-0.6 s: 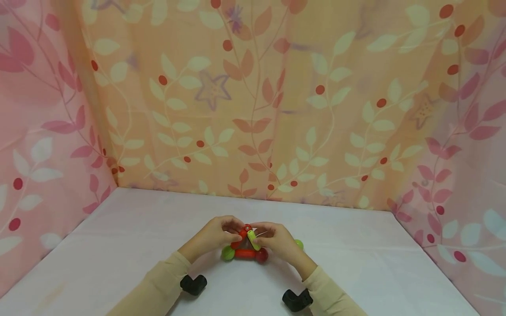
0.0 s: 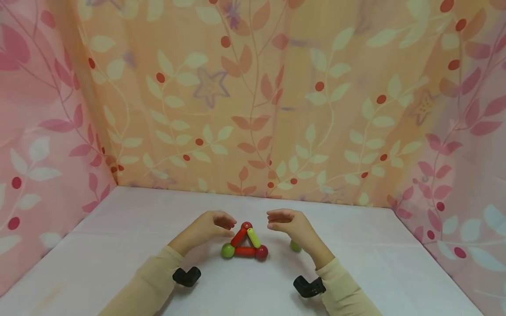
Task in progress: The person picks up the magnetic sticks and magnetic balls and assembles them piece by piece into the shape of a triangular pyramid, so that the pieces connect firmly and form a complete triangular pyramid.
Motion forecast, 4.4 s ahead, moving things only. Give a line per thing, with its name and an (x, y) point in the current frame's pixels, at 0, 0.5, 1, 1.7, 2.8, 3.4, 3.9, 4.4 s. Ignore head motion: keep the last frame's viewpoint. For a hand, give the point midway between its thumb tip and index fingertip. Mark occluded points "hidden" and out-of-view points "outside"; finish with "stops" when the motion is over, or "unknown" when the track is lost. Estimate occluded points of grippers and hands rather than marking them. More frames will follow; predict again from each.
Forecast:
green magnetic ball: (296, 245) (296, 245) (296, 245) (296, 245) (267, 229) (246, 223) stops
left hand: (234, 230) (228, 242) (228, 246) (228, 248) (227, 250) (227, 249) (227, 249) (233, 237)
right hand: (266, 221) (285, 219) (302, 228) (297, 239) (267, 226) (245, 219) (244, 222) (249, 229)

